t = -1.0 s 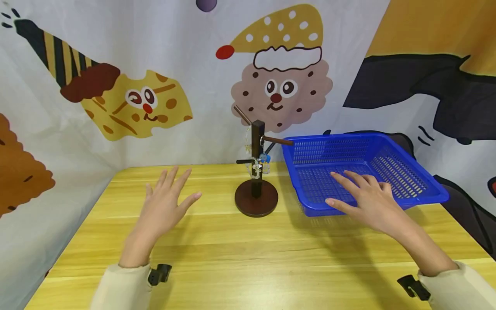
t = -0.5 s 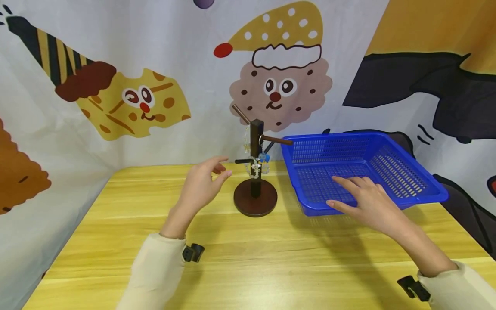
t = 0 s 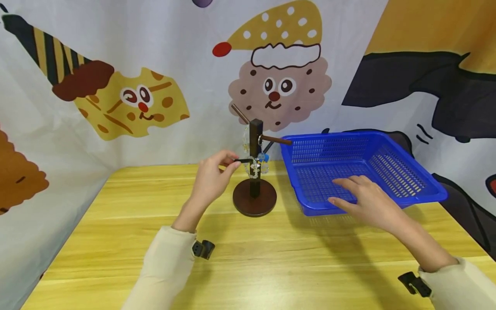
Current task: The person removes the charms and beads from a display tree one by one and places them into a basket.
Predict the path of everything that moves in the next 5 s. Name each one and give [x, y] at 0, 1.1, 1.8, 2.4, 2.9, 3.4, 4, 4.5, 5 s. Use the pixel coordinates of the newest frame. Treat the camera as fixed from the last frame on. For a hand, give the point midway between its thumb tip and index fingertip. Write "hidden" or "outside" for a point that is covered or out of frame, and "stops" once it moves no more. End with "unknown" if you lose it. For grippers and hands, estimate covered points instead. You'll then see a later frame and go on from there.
blue charm keychain: [263, 158] [263, 158] [263, 158] [263, 158] [262, 157] [269, 159] [278, 162] [289, 166] [297, 170]
right hand: [333, 192] [297, 164] [275, 161] [264, 155] [264, 158] [272, 161] [283, 165] [293, 169] [302, 172]

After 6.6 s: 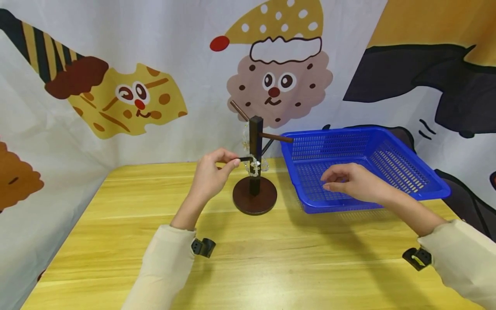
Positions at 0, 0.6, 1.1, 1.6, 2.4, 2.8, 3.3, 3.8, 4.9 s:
left hand: [240, 160] [240, 160] [241, 160] [240, 160] [239, 160] [233, 156] [228, 148] [229, 142] [242, 157]
right hand: [325, 186] [304, 164] [288, 152] [277, 142] [278, 142] [283, 146] [287, 156] [288, 161] [287, 162]

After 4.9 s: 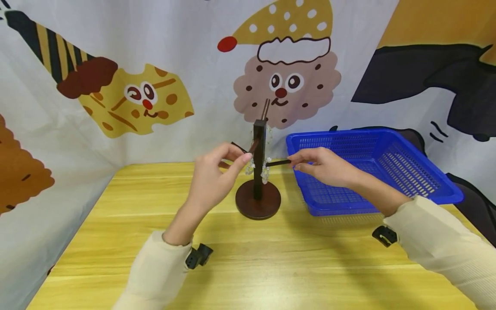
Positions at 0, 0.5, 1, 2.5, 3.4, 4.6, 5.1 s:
white bead bracelet: [250, 166] [250, 166] [250, 166] [250, 166] [263, 174] [264, 176] [264, 179]
left hand: [248, 158] [250, 159] [243, 153] [228, 131] stops
right hand: [293, 164] [294, 164] [292, 168] [274, 181] [277, 174] [273, 177] [273, 178]

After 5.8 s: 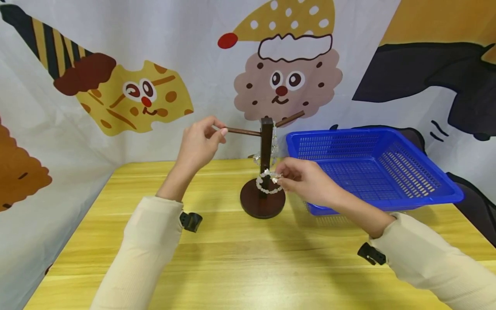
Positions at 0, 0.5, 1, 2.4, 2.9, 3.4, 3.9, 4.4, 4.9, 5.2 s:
white bead bracelet: [269, 183] [275, 183] [300, 181] [333, 192] [322, 197] stops
right hand: [279, 180] [286, 179] [308, 178] [344, 189] [341, 177] [321, 162] [300, 158] [284, 150] [275, 144] [277, 142]

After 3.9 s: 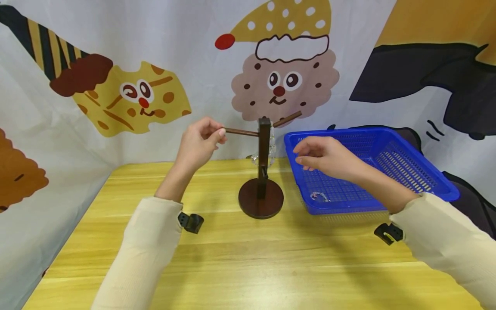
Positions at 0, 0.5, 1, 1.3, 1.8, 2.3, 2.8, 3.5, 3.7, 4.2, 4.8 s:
clear bead bracelet with charms: [273, 143] [273, 143] [272, 142] [273, 140] [279, 134] [293, 128] [302, 125] [319, 135] [324, 141] [330, 165] [330, 189]
right hand: [297, 159] [282, 150] [273, 145] [274, 142] [286, 131] [300, 123] [309, 120] [326, 129] [331, 135] [339, 159] [338, 185]

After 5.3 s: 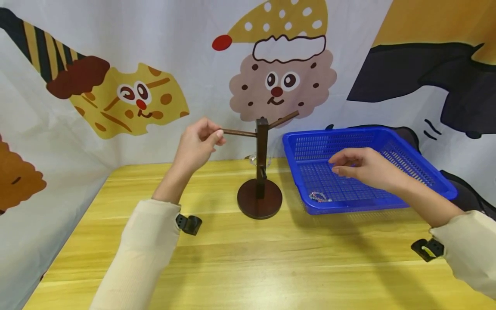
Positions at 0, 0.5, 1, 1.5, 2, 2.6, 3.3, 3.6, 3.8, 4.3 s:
left hand: [223, 132] [223, 132] [223, 132] [223, 132] [234, 147] [264, 177] [259, 177] [253, 175] [246, 172] [238, 164]
right hand: [332, 167] [312, 142] [298, 118] [297, 115] [296, 116] [297, 117] [299, 120] [300, 126] [298, 130] [284, 142]

